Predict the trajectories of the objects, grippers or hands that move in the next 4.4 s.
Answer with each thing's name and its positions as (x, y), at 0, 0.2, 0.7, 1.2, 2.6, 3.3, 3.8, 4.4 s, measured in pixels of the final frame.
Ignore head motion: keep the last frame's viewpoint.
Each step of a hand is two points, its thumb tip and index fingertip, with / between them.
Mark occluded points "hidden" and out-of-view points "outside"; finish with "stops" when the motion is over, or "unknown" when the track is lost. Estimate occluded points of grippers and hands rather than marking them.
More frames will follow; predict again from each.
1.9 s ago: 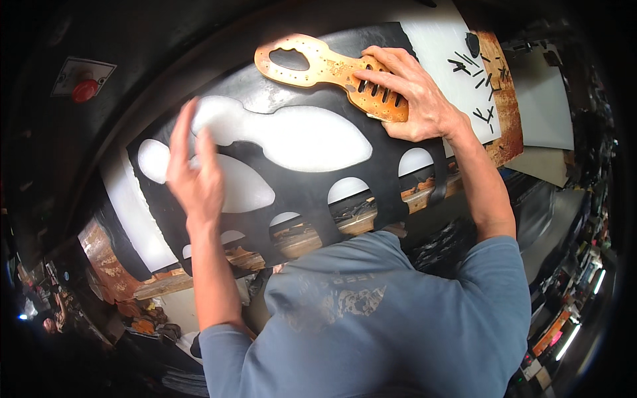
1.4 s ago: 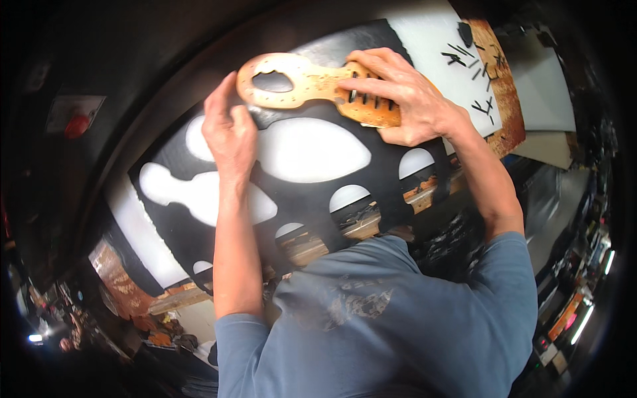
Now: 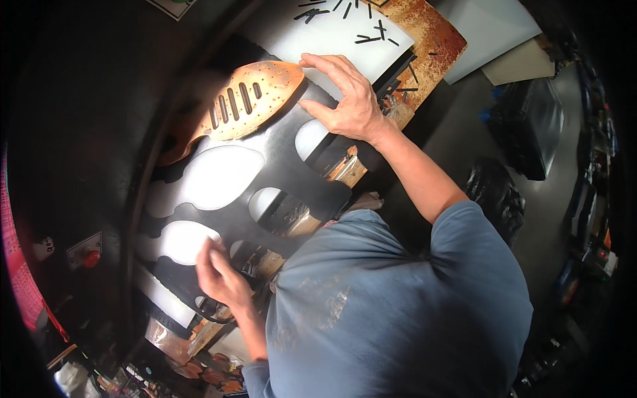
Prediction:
orange sole-shaped cutting die: (211, 116) (219, 117) (219, 117) (206, 121) (223, 122) outside (334, 3) (273, 58)
left hand: (209, 248)/(205, 233) (268, 247)/(256, 241) (269, 242)/(259, 240) (207, 238)/(210, 231) (177, 179)/(152, 160) (163, 178)/(153, 162) stops
right hand: (306, 101)/(304, 57) (305, 99)/(301, 58) (303, 104)/(296, 62) (278, 128)/(235, 77) (285, 133)/(240, 87) outside outside/(335, 6) (300, 63)/(293, 35)

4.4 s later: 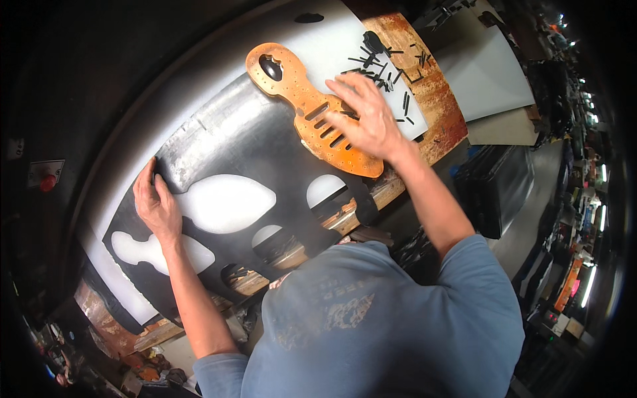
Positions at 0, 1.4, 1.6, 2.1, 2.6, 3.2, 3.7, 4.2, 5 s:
orange sole-shaped cutting die: (309, 103) (340, 71) (357, 64) (376, 79) stops
black rubber sheet with cut-out holes: (271, 217) (250, 231) (265, 247) (271, 223) (302, 204) (370, 231) (378, 263) (373, 269) (440, 192)
left hand: (157, 178)/(152, 160) (177, 175)/(153, 161) (196, 200)/(170, 183) (202, 232)/(168, 212) (247, 268)/(244, 240) (347, 280)/(335, 281) (354, 299)/(347, 282) (349, 264)/(343, 260) (558, 236)/(558, 226)
right hand: (329, 116)/(331, 86) (353, 129)/(355, 76) (340, 107)/(354, 57) (261, 171)/(256, 127) (380, 279)/(396, 271) (456, 340)/(460, 343) (442, 342)/(445, 343) (436, 347)/(438, 348) (524, 324)/(520, 326)

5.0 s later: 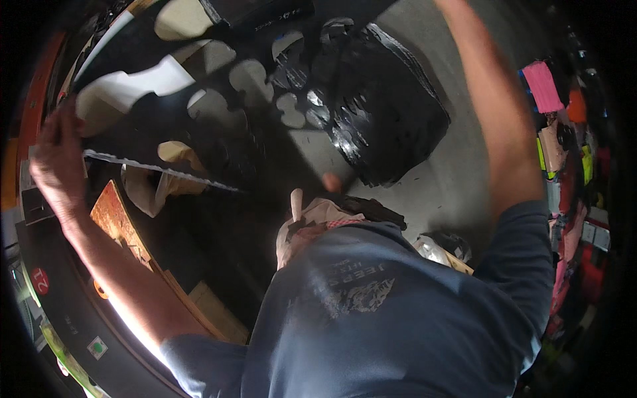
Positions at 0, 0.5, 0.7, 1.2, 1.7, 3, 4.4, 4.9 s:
black rubber sheet with cut-out holes: (234, 99) (329, 33) (341, 26) stops
left hand: (71, 113)/(72, 106) (323, 83)/(329, 71) (375, 178)/(374, 170) (358, 88)/(356, 76) unknown
right hand: outside (514, 25)/(514, 18) (468, 170)/(468, 169) (391, 176)/(391, 173) (352, 124)/(356, 127) (299, 27)/(305, 30) outside outside

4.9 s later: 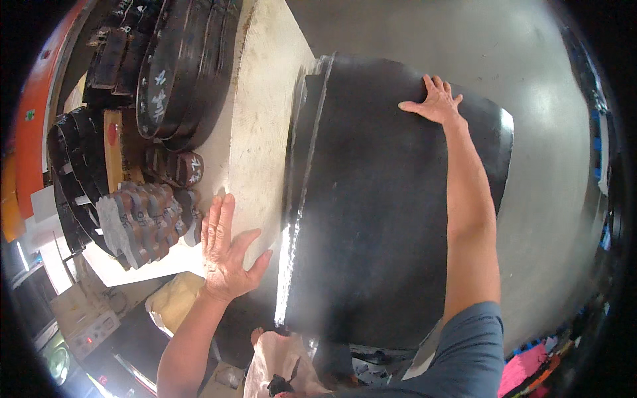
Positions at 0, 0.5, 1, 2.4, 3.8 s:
uncut black rubber sheet: (388, 204) (386, 197) (384, 244) (358, 372) outside
left hand: (263, 251)/(254, 234) (265, 252)/(253, 237) (268, 243)/(258, 232) (302, 392)/(317, 386) outside
right hand: (402, 108)/(427, 77) (403, 83)/(432, 69) (401, 234)/(408, 232) outside (154, 392)/(161, 389)

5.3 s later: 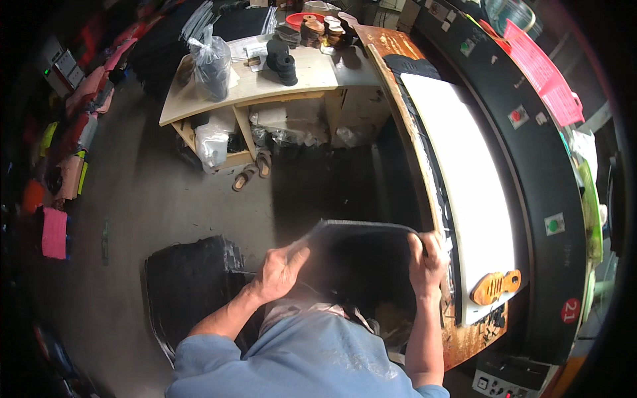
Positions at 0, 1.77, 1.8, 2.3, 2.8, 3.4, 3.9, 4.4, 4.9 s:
uncut black rubber sheet: (358, 259) (432, 185) (427, 188) (444, 152) (443, 170) (460, 182) (460, 178) (462, 177) (465, 169)
left hand: (306, 252)/(310, 241) (376, 121)/(367, 127) (378, 122)/(369, 127) (412, 87)/(407, 86) (458, 95)/(452, 90) (454, 114)/(455, 107) (449, 121)/(453, 111) (444, 128)/(448, 117) (445, 123)/(447, 114)
right hand: (411, 239)/(419, 244) (516, 274)/(515, 272) (505, 278)/(503, 277) (512, 244)/(508, 251) (515, 240)/(509, 249) (499, 246)/(504, 254) (494, 239)/(502, 248) (497, 241)/(503, 249) (494, 215)/(501, 219)

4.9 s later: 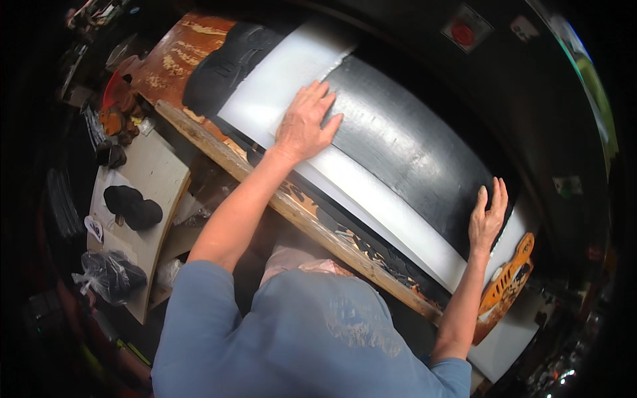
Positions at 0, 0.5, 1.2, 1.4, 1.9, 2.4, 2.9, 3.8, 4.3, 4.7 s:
uncut black rubber sheet: (410, 149) (385, 130) stops
stack of black sole cut-outs: (227, 68) (227, 68) (242, 54) (240, 55) (198, 45) (212, 58) (192, 94) (250, 165) (213, 174) (175, 191)
left hand: (336, 115)/(329, 93) (228, 61)/(201, 59) (232, 71)/(226, 64) (235, 76)/(229, 68) (187, 74)/(186, 62) (196, 84)/(196, 78) (179, 111)/(192, 94) (239, 198)/(244, 172) (200, 198)/(215, 188) (169, 218)/(175, 205)
right hand: (480, 190)/(491, 180) (464, 185)/(473, 172) (471, 190)/(479, 179) (471, 190)/(479, 179) (471, 191)/(479, 179) (473, 191)/(481, 180) (475, 187)/(484, 175) (264, 173)/(264, 157) (224, 184)/(229, 168) (180, 200)/(190, 199)

